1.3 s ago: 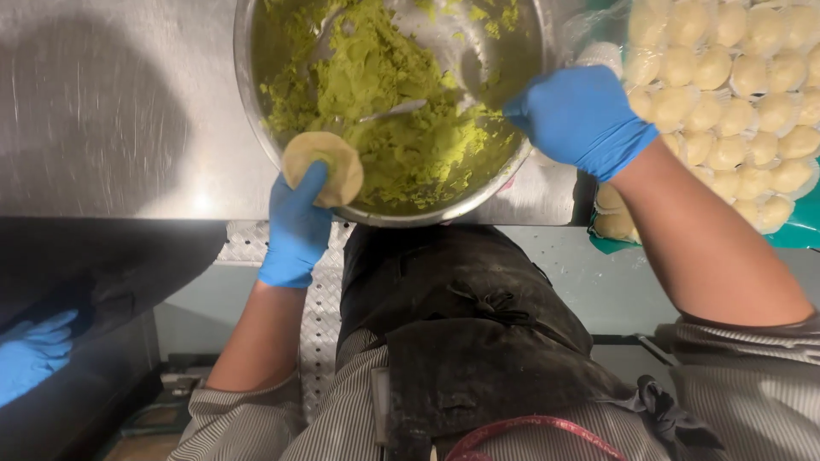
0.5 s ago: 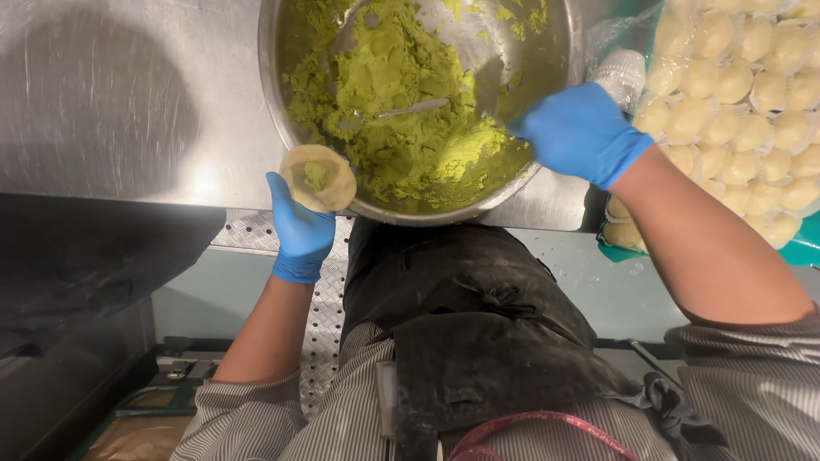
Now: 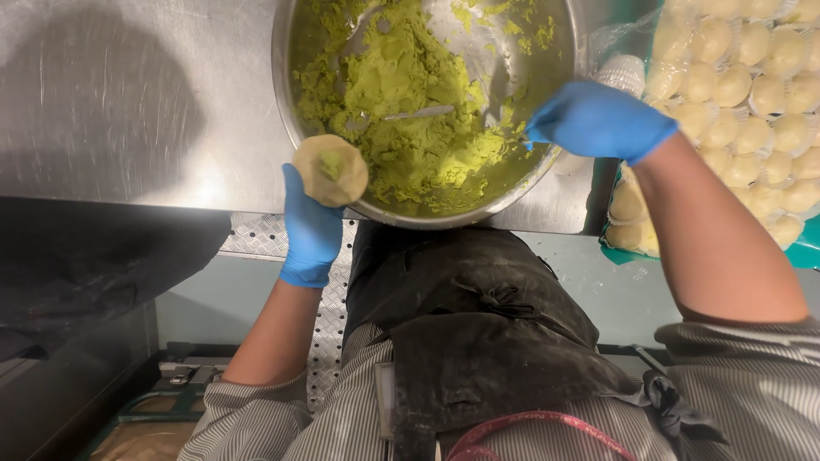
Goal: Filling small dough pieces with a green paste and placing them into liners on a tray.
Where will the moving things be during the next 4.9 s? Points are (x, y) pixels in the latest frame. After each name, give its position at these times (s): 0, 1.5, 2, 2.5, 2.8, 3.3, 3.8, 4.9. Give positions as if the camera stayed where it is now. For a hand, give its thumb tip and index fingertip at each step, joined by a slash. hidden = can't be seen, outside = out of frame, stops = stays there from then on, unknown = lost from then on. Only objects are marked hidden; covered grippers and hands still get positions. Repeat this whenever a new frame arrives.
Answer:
round dough piece: (331, 170) (449, 139) (464, 155) (552, 172) (608, 213) (792, 274) (790, 274) (753, 286)
metal filling spatula: (515, 136) (535, 183) (530, 181) (574, 173) (611, 166) (707, 147) stops
left hand: (285, 169)/(321, 143) (475, 156)/(461, 117) (454, 157)/(464, 136) (544, 187)/(560, 142) (625, 202)/(630, 183) outside outside/(809, 235) (797, 295)/(813, 269)
right hand: (542, 134)/(555, 151) (569, 202)/(552, 183) (550, 182)/(542, 181) (554, 186)/(580, 142) (664, 234)/(685, 197) (809, 278)/outside (819, 270)/outside (776, 305)/(790, 305)

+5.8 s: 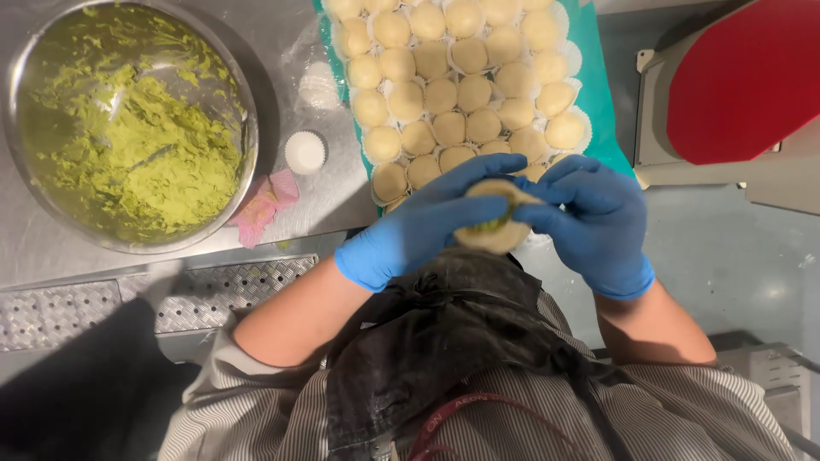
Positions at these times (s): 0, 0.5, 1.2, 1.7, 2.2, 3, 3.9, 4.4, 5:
round dough piece: (496, 215) (492, 236) (482, 216) (473, 241) (465, 257) (491, 231) (564, 213) (511, 161) (508, 163)
white paper liner: (305, 151) (305, 151) (305, 151) (305, 151) (305, 151) (305, 151) (304, 149) (335, 142) (388, 129)
left hand: (496, 201)/(520, 162) (495, 228)/(529, 211) (474, 183)/(506, 160) (483, 238)/(514, 199) (427, 159)/(521, 165) (421, 159)/(523, 153) (317, 176)/(311, 176) unknown
right hand: (517, 212)/(533, 200) (492, 243)/(498, 201) (503, 216)/(513, 196) (476, 269)/(497, 245) (459, 275)/(470, 231) (501, 218)/(511, 223) (558, 198)/(557, 183) (534, 137)/(508, 131) (413, 133)/(406, 153)

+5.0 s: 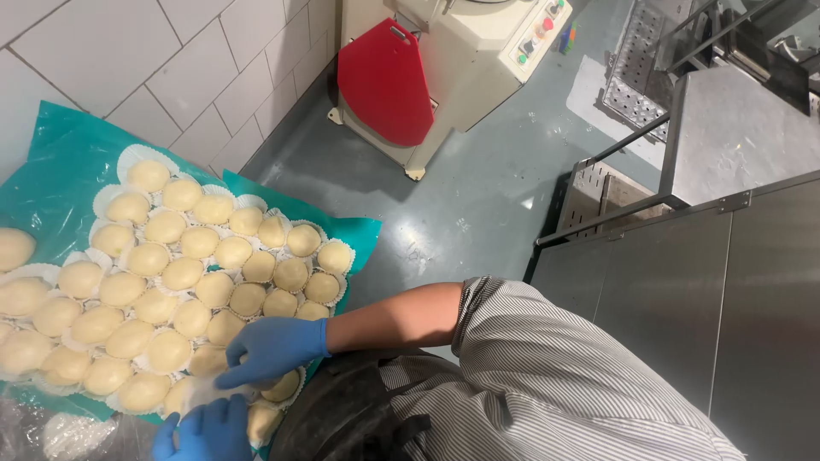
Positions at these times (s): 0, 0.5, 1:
round dough piece: (308, 316) (303, 326) (276, 356)
white paper liner: (209, 394) (259, 388) (219, 411)
left hand: (226, 419)/(233, 412) (265, 371)/(257, 336) (244, 371)/(269, 337)
right hand: (227, 379)/(250, 380) (287, 328)/(278, 329) (282, 363)/(260, 330)

